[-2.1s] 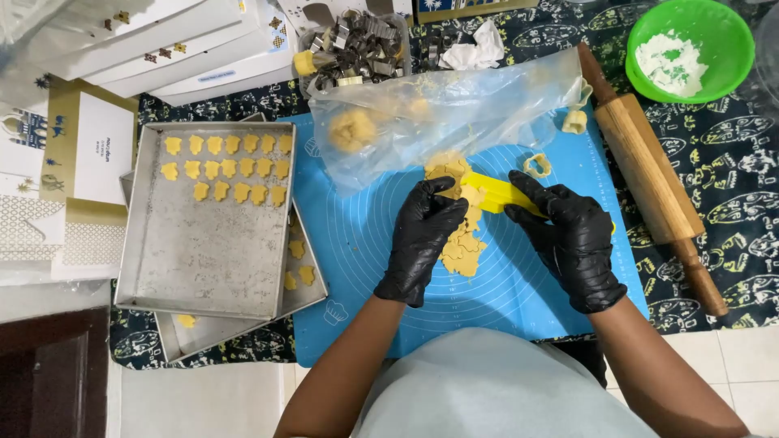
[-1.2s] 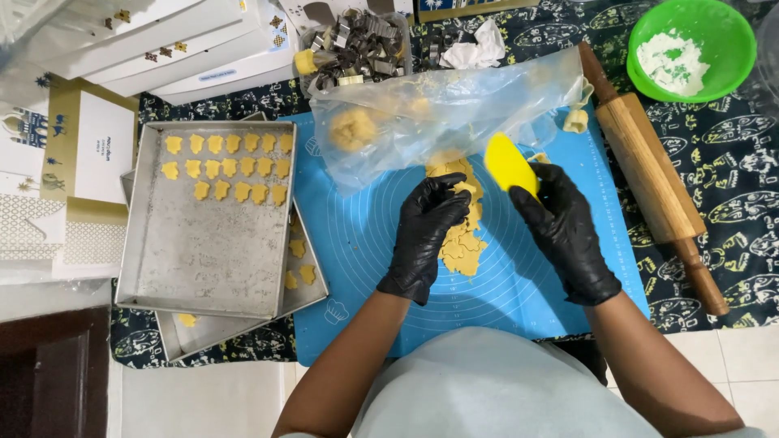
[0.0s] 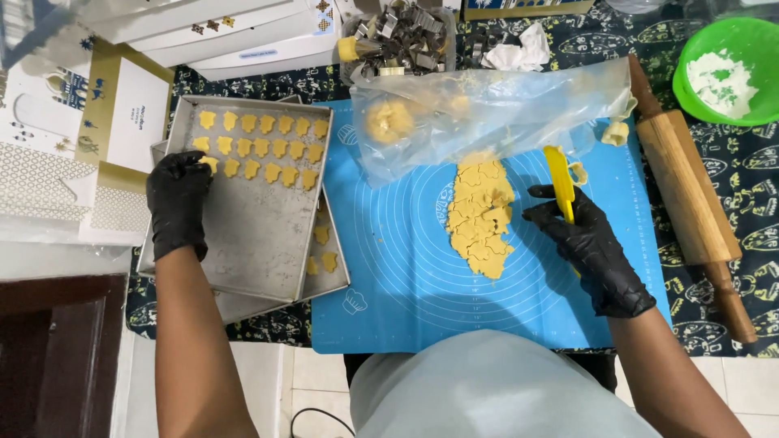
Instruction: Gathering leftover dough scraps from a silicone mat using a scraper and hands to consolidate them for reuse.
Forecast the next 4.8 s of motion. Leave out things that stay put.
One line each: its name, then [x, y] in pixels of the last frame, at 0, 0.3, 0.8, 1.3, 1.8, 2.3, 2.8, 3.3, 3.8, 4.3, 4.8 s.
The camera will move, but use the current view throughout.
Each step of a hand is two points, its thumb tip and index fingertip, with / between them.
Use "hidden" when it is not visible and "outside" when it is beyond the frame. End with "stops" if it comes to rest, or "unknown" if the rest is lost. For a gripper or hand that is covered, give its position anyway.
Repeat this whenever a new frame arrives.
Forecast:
yellow plastic scraper: [562, 186] [564, 187] [567, 183] [558, 195] [541, 187] [527, 192] [520, 193] [515, 197] [535, 193] stops
left hand: [207, 167]/[200, 155] [201, 163]/[198, 153] [228, 148]/[214, 139] [428, 226]/[429, 198] [428, 227]/[429, 196] [435, 230]/[425, 192] [441, 233]/[420, 190] [435, 228]/[416, 193] [462, 205]/[456, 170] [486, 193]/[466, 162] [471, 178]/[463, 160]
right hand: [534, 214]/[535, 186] [538, 216]/[539, 188] [564, 196]/[572, 158] [566, 193]/[571, 167] [536, 186]/[555, 164] [522, 194]/[537, 178] [512, 198]/[523, 181] [513, 194]/[527, 184] [528, 193]/[552, 180] [529, 200]/[551, 176] [529, 198]/[548, 174]

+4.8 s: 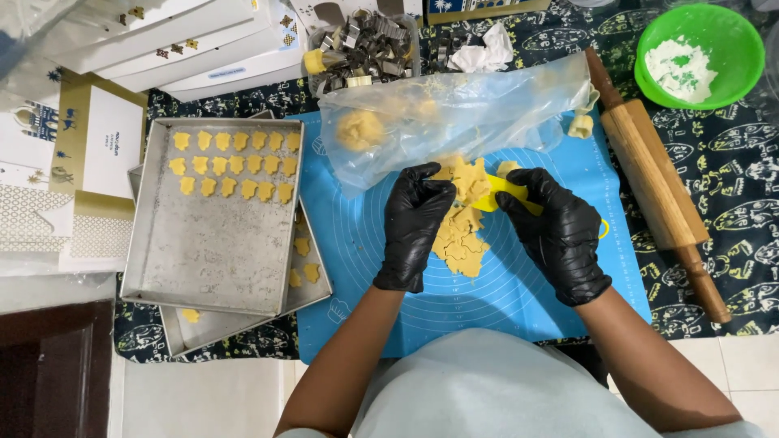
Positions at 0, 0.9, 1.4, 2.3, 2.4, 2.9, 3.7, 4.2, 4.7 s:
yellow plastic scraper: [504, 189] [504, 192] [540, 179] [615, 194] [613, 187] [610, 160] [605, 159] [619, 167] [548, 207]
ragged dough scrap: [470, 180] [471, 180] [503, 189] stops
wooden rolling pin: [654, 175] [654, 175] [654, 175] [654, 175] [663, 174] [677, 175] [659, 176] stops
left hand: [443, 181]/[435, 164] [467, 197]/[451, 170] [496, 215]/[490, 173] [390, 283]/[384, 258] [390, 299]/[381, 273] [410, 285]/[409, 260] [422, 258]/[420, 223] stops
right hand: [501, 197]/[516, 172] [502, 196]/[516, 172] [559, 189]/[552, 189] [596, 213]/[640, 209] [597, 205]/[630, 186] [595, 177]/[627, 167] [604, 171]/[622, 166] [611, 176]/[632, 179] [543, 223]/[536, 196]

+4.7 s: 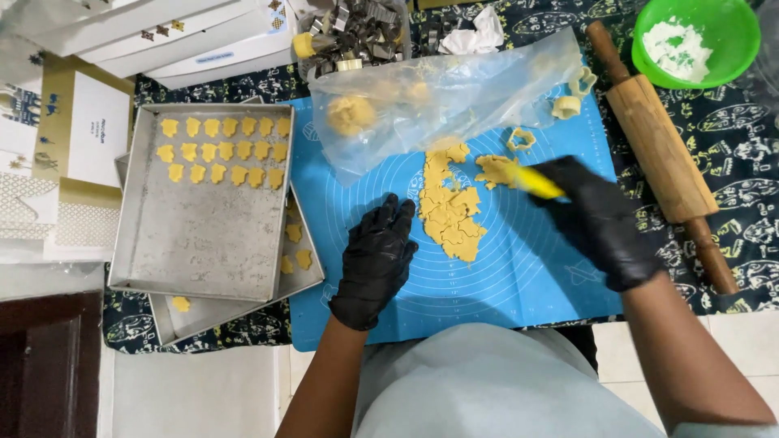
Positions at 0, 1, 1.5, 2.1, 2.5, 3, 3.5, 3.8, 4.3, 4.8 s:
yellow plastic scraper: [538, 184] [495, 187] [489, 198] [483, 197] [479, 196] [478, 195] [495, 175] [491, 169] [499, 165] [508, 163]
cut-out dough cookie: hidden hidden hidden [451, 202] [451, 202] [455, 198] [469, 182] [468, 174] [466, 175] [466, 185]
left hand: [412, 242]/[411, 203] [416, 229]/[407, 198] [413, 234]/[407, 201] [414, 235]/[398, 197] [414, 227]/[400, 194] [412, 222]/[405, 190] [435, 189]/[433, 157] [461, 186]/[446, 155] [473, 182]/[457, 158] [464, 190]/[459, 164]
right hand: [533, 200]/[526, 173] [490, 189]/[500, 158] [486, 212]/[501, 185] [481, 203]/[484, 177] [471, 198]/[465, 167] [480, 199]/[474, 169] [502, 174]/[521, 152] [501, 175]/[521, 151] [512, 174]/[516, 139] [512, 168]/[519, 144]

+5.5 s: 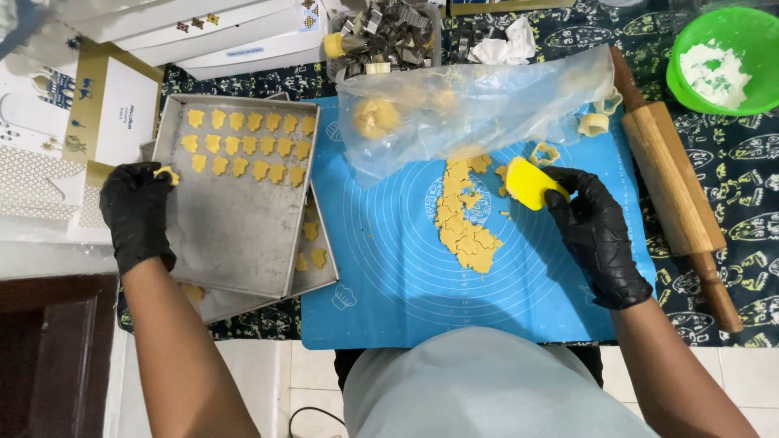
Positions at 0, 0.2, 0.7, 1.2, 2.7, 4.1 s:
yellow plastic scraper: [536, 185] [534, 186] [536, 188] [534, 191] [499, 210] [548, 178]
cut-out dough cookie: [167, 175] [175, 169] [182, 161] stops
left hand: [170, 176]/[159, 169] [177, 168]/[169, 161] [176, 163]/[177, 150] [164, 151]/[174, 134] [427, 255]/[418, 191] [489, 232]/[493, 222]
right hand: [548, 194]/[550, 171] [547, 195]/[548, 171] [550, 197]/[552, 174] [547, 200]/[548, 175] [493, 211]/[490, 192] [556, 174]/[556, 153]

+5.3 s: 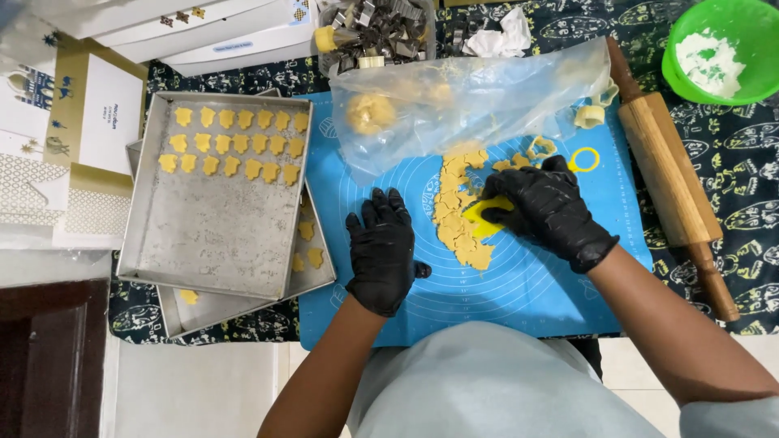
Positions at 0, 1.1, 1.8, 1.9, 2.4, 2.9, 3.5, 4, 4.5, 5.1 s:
yellow plastic scraper: [489, 213] [514, 189] [518, 174] [518, 173] [521, 174] [521, 165] [542, 161] [548, 157] [553, 177] [529, 225]
cut-out dough cookie: [463, 227] [480, 198] [486, 179] [486, 177] [481, 176] [475, 179] [483, 185] [489, 192] stops
left hand: [391, 251]/[395, 196] [468, 206]/[465, 174] [485, 191]/[470, 161] [486, 186]/[468, 161] [488, 186]/[474, 160] [484, 185]/[466, 169] [488, 191]/[470, 162] [493, 195]/[479, 164] [491, 190]/[473, 160] [488, 188]/[469, 160]
right hand: [485, 214]/[487, 192] [513, 184]/[514, 161] [528, 175]/[534, 157] [525, 178]/[528, 155] [517, 175]/[528, 156] [532, 163]/[538, 152] [517, 169]/[521, 147] [507, 169]/[510, 166] [492, 204]/[501, 179] [521, 196]/[510, 187]

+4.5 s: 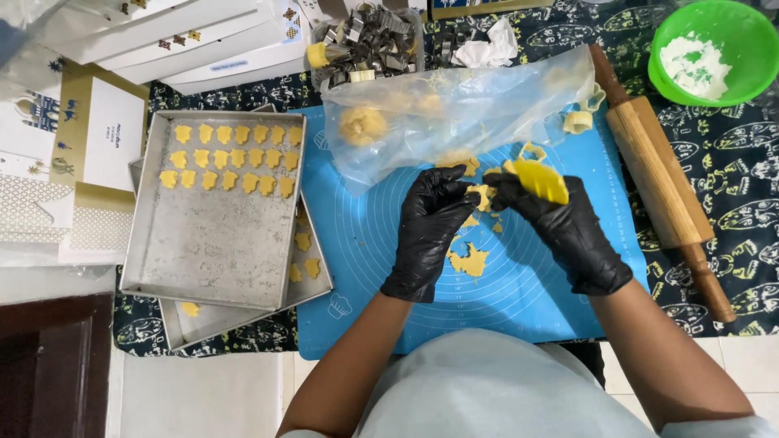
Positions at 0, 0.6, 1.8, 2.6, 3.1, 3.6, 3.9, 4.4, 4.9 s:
yellow plastic scraper: [542, 183] [520, 230] [547, 198] [590, 191] [587, 192] [555, 189] [527, 197] [486, 252] [528, 213]
cut-out dough cookie: [480, 196] [477, 197] [484, 197] [280, 218] stops
left hand: [481, 197]/[463, 168] [478, 195]/[459, 168] [489, 204]/[471, 167] [280, 222]/[272, 199] [255, 213]/[255, 195] [274, 210]/[263, 191] [284, 205]/[265, 191] [415, 222]/[408, 208] [473, 258]/[474, 225]
right hand: [483, 210]/[492, 185] [511, 201]/[500, 193] [501, 199]/[501, 184] [550, 183]/[546, 163] [553, 185]/[548, 167] [528, 193]/[525, 171] [506, 207]/[511, 174] [480, 262]/[475, 225] [521, 219]/[517, 194]

